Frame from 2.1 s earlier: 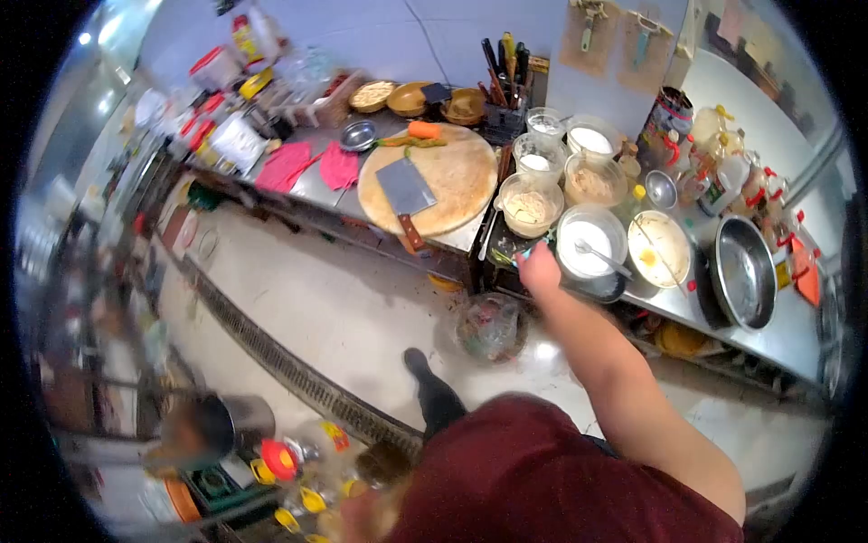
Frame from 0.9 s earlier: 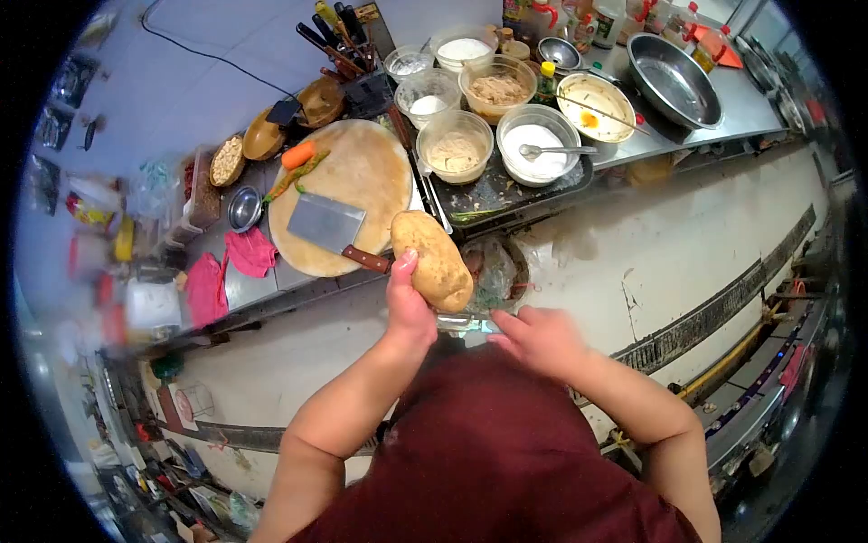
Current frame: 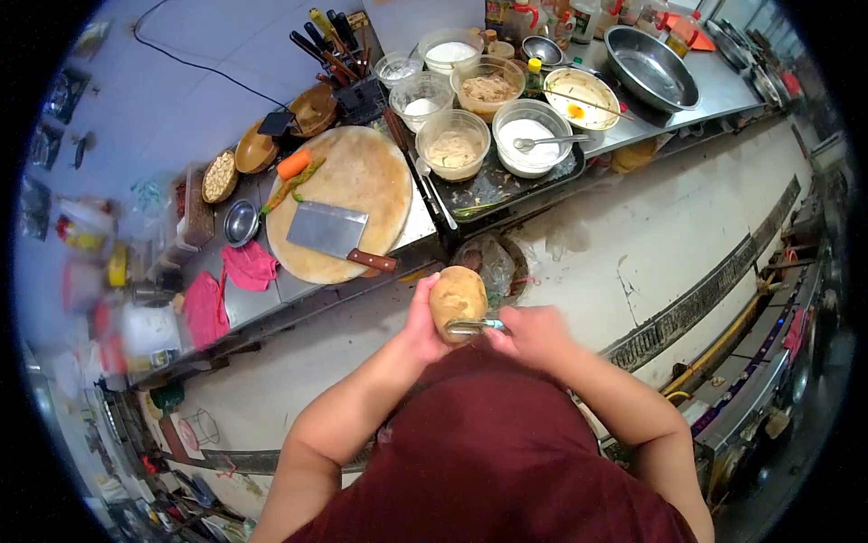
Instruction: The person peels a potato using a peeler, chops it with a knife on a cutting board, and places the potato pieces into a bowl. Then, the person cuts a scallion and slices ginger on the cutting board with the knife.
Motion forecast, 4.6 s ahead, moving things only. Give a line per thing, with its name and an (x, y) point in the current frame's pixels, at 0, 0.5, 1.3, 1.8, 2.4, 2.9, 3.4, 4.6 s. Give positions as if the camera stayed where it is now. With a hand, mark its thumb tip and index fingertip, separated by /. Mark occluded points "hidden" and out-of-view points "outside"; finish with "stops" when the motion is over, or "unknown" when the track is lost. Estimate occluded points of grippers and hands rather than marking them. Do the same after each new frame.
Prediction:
large potato: (457, 300) (448, 305) (437, 306) (438, 296) (445, 302) (447, 314) (437, 303) (440, 308)
metal peeler with teal handle: (481, 324) (470, 311) (468, 315) (494, 285) (486, 294) (487, 286) (468, 323) (466, 320)
left hand: (435, 273)/(474, 281) (423, 277)/(465, 287) (412, 281)/(454, 289) (412, 271)/(462, 280) (414, 279)/(469, 283) (420, 289)/(463, 291) (411, 284)/(448, 282) (413, 289)/(445, 287)
right hand: (487, 335)/(511, 326) (474, 321)/(496, 318) (471, 326)/(487, 326) (493, 294)/(501, 310) (489, 306)/(497, 329) (487, 300)/(502, 306) (471, 335)/(490, 332) (469, 330)/(490, 328)

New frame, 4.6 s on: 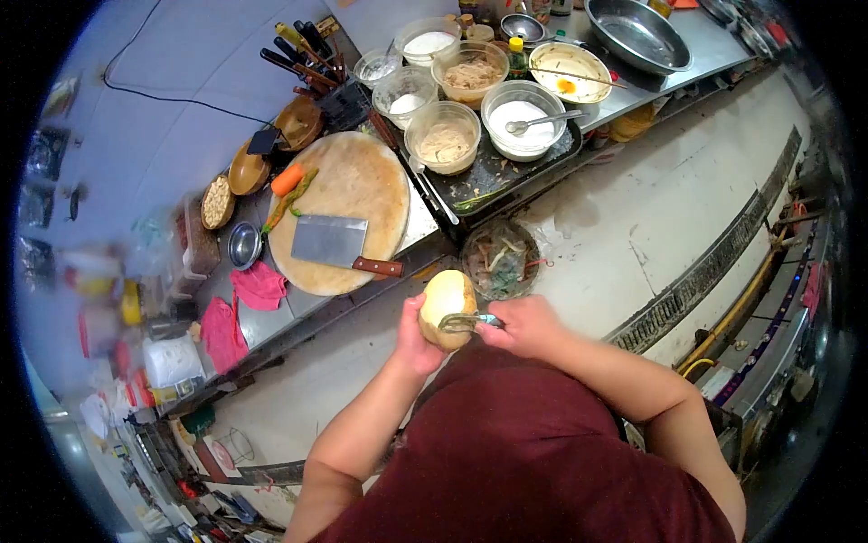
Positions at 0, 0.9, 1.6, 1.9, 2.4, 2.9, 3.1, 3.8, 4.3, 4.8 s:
metal peeler with teal handle: (476, 319) (491, 308) (492, 292) (469, 311) (485, 300) (472, 316) (490, 279) (499, 295) (471, 308) (472, 306)
left hand: (419, 293)/(452, 286) (422, 294)/(470, 290) (413, 283)/(468, 287) (417, 285)/(460, 289) (414, 295)/(468, 295) (422, 286)/(469, 286) (431, 295)/(479, 297) (422, 297)/(476, 292) (412, 284)/(457, 285) (414, 277)/(458, 279)
right hand: (479, 330)/(501, 324) (494, 313)/(515, 329) (492, 302)/(506, 327) (475, 322)/(495, 320) (484, 305)/(504, 322) (478, 321)/(501, 320) (492, 290)/(509, 298) (499, 299)/(512, 310) (477, 320)/(491, 313) (477, 316)/(491, 314)

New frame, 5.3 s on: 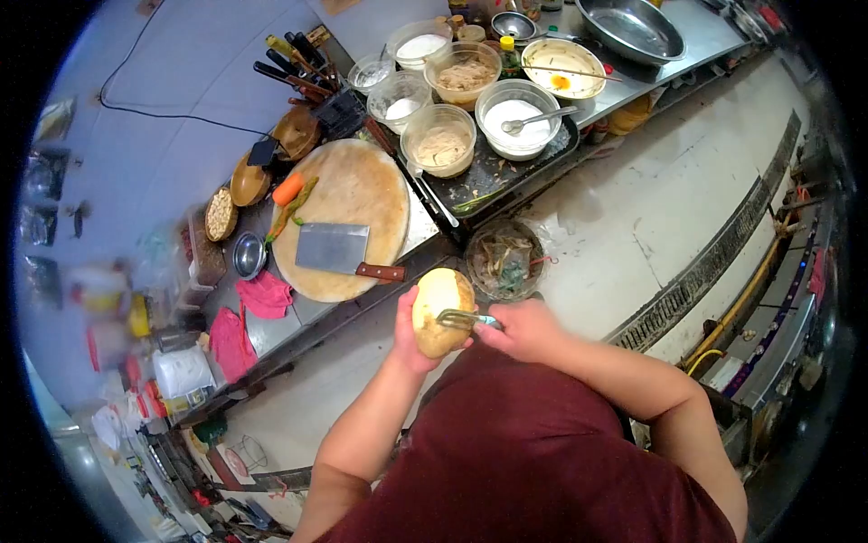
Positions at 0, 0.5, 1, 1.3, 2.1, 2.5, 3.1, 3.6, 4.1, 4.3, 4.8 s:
metal peeler with teal handle: (475, 319) (492, 287) (498, 291) (492, 285) (489, 290) (493, 289) (492, 296) (493, 293) (484, 303) (479, 319) (480, 317)
left hand: (412, 286)/(458, 284) (413, 289)/(465, 284) (418, 305)/(467, 294) (429, 309)/(475, 302) (464, 348)/(456, 298) (462, 349)/(452, 293) (463, 351)/(453, 295) (458, 348)/(448, 293) (412, 291)/(460, 278) stops
right hand: (479, 331)/(498, 329) (495, 289)/(505, 312) (498, 301)/(515, 317) (497, 297)/(517, 302) (490, 302)/(504, 312) (494, 306)/(512, 310) (494, 309)/(508, 312) (499, 302)/(510, 315) (489, 308)/(504, 313) (486, 328)/(498, 320) (488, 314)/(508, 318)

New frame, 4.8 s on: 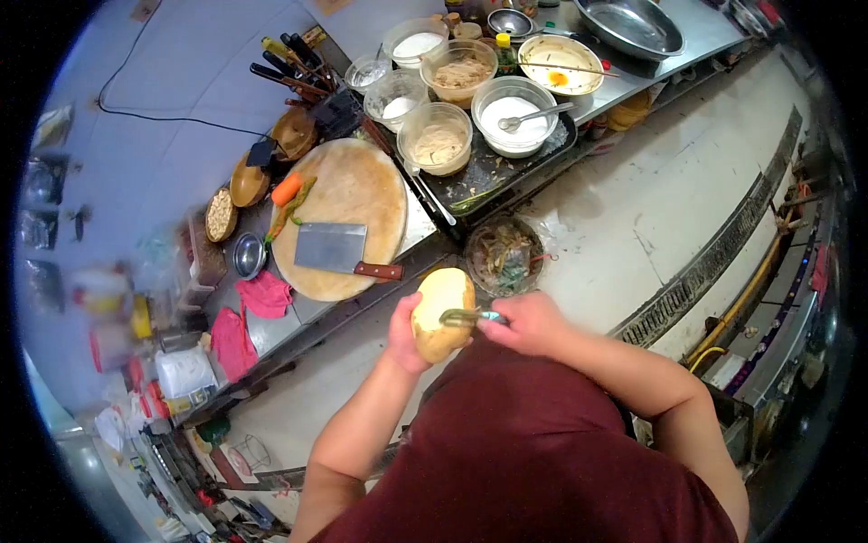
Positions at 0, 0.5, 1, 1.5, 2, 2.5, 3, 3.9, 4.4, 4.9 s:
large potato: (443, 314) (441, 315) (436, 319) (438, 325) (440, 322) (441, 325) (440, 322) (441, 326) (440, 320) (461, 311)
metal peeler with teal handle: (476, 316) (487, 286) (483, 290) (484, 298) (461, 315) (459, 323) (468, 305) (481, 290) (485, 281) (498, 258)
left hand: (413, 292)/(454, 283) (412, 293)/(453, 286) (412, 297)/(455, 294) (411, 298)/(457, 300) (413, 296)/(453, 297) (413, 294)/(460, 294) (406, 292)/(463, 291) (412, 292)/(474, 296) (410, 290)/(472, 291) (415, 280)/(449, 280)
right hand: (484, 313)/(504, 317) (492, 287)/(508, 308) (485, 300)/(502, 319) (488, 301)/(505, 324) (464, 326)/(488, 322) (467, 335)/(485, 331) (473, 312)/(490, 326) (487, 294)/(507, 306) (485, 291)/(500, 304) (483, 275)/(477, 276)

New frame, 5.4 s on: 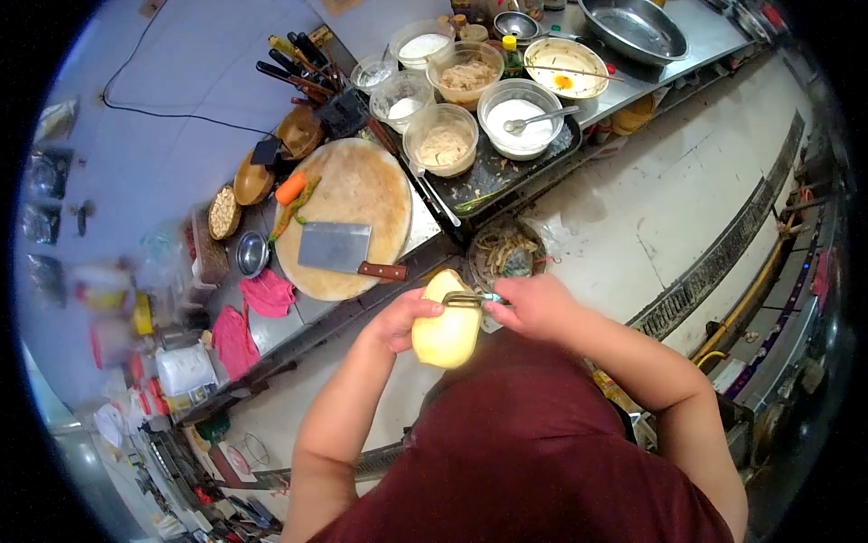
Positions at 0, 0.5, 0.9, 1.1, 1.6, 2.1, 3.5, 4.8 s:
large potato: (446, 320) (449, 330) (456, 344) (453, 321) (453, 323) (453, 318) (447, 316) (458, 318)
metal peeler with teal handle: (480, 297) (492, 303) (500, 292) (503, 298) (504, 306) (517, 278) (499, 287) (494, 286)
left hand: (442, 310)/(463, 296) (437, 319)/(470, 306) (442, 321)/(480, 303) (439, 305)/(474, 302) (446, 303)/(473, 307) (443, 299)/(472, 301) (420, 284)/(474, 293) (447, 318)/(481, 296)
right hand: (490, 303)/(508, 298) (498, 309)/(513, 313) (502, 297)/(514, 308) (505, 307)/(518, 312) (508, 314)/(521, 316) (517, 287)/(529, 299) (502, 301)/(514, 323) (496, 297)/(508, 315)

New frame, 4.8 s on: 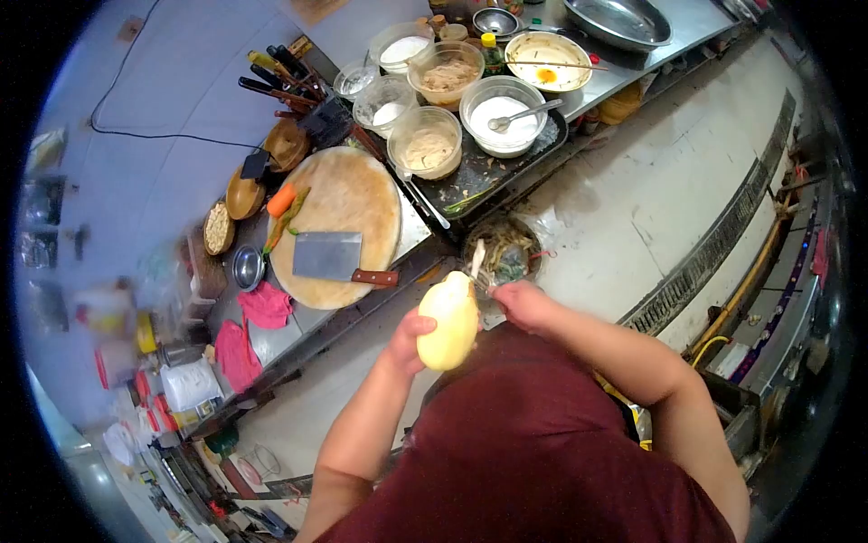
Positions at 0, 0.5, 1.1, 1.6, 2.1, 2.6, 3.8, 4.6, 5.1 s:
large potato: (448, 322) (444, 318) (446, 311) (447, 319) (443, 319) (439, 320) (475, 301) (462, 314) (458, 308)
metal peeler with teal handle: (486, 286) (486, 280) (495, 285) (499, 288) (502, 287) (491, 286) (502, 264) (509, 280) (487, 286)
left hand: (436, 323)/(470, 298) (435, 319)/(459, 292) (416, 300)/(469, 283) (414, 302)/(473, 288) (415, 295)/(462, 286) (405, 297)/(456, 290) (467, 313)/(462, 264) (469, 341)/(458, 287) (466, 336)/(453, 283)
right hand: (488, 297)/(501, 314) (493, 292)/(502, 312) (496, 292)/(511, 303) (502, 296)/(513, 308) (503, 289)/(519, 305) (493, 297)/(504, 315) (495, 302)/(486, 289) (512, 292)/(523, 297) (496, 295)/(506, 302)

